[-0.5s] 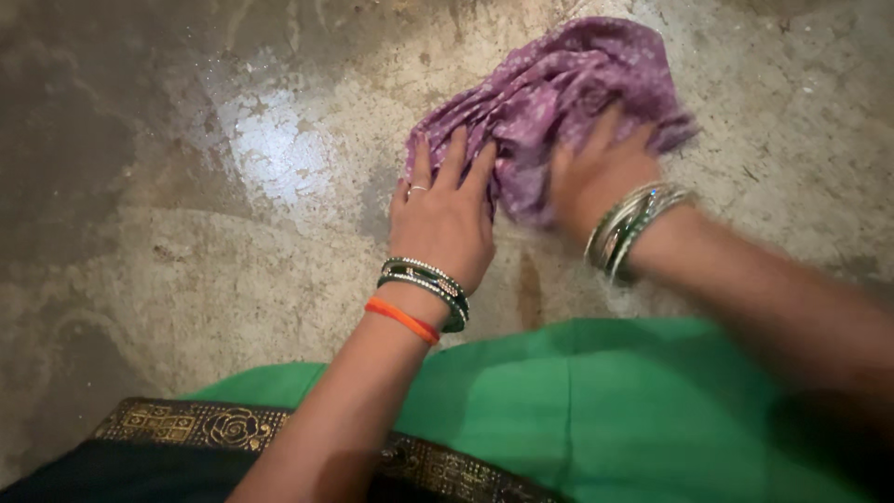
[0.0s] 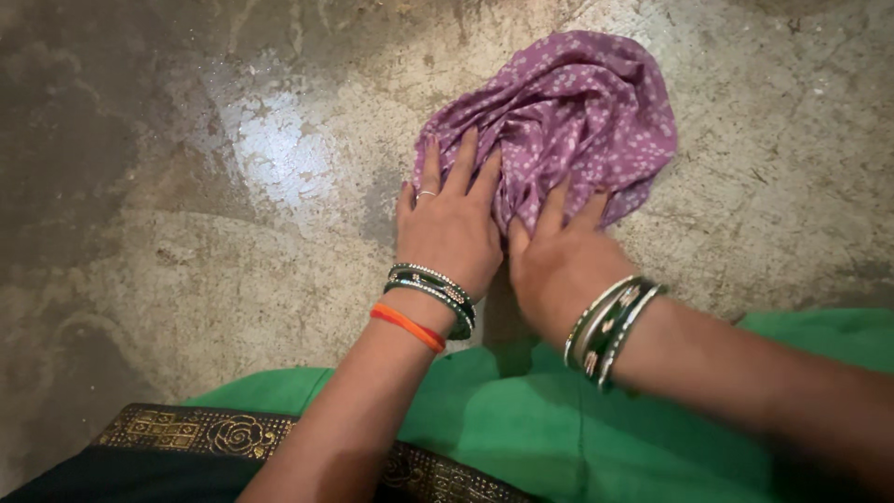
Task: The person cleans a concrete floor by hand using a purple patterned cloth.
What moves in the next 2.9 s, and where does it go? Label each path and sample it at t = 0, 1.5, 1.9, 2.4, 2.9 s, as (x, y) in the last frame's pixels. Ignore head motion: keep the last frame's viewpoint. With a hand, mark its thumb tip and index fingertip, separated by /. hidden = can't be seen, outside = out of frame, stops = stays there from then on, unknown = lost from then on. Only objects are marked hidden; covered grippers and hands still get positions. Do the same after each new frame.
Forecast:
purple patterned cloth: (556, 123) (550, 84) (590, 89) (589, 131) (598, 91)
left hand: (487, 218)/(494, 153) (489, 209)/(499, 152) (540, 239)/(547, 170) (521, 231)/(534, 176) (563, 234)/(572, 176)
right hand: (534, 261)/(534, 216) (626, 129)/(607, 76) (624, 125)/(633, 81) (558, 232)/(566, 199) (601, 165)/(589, 96)

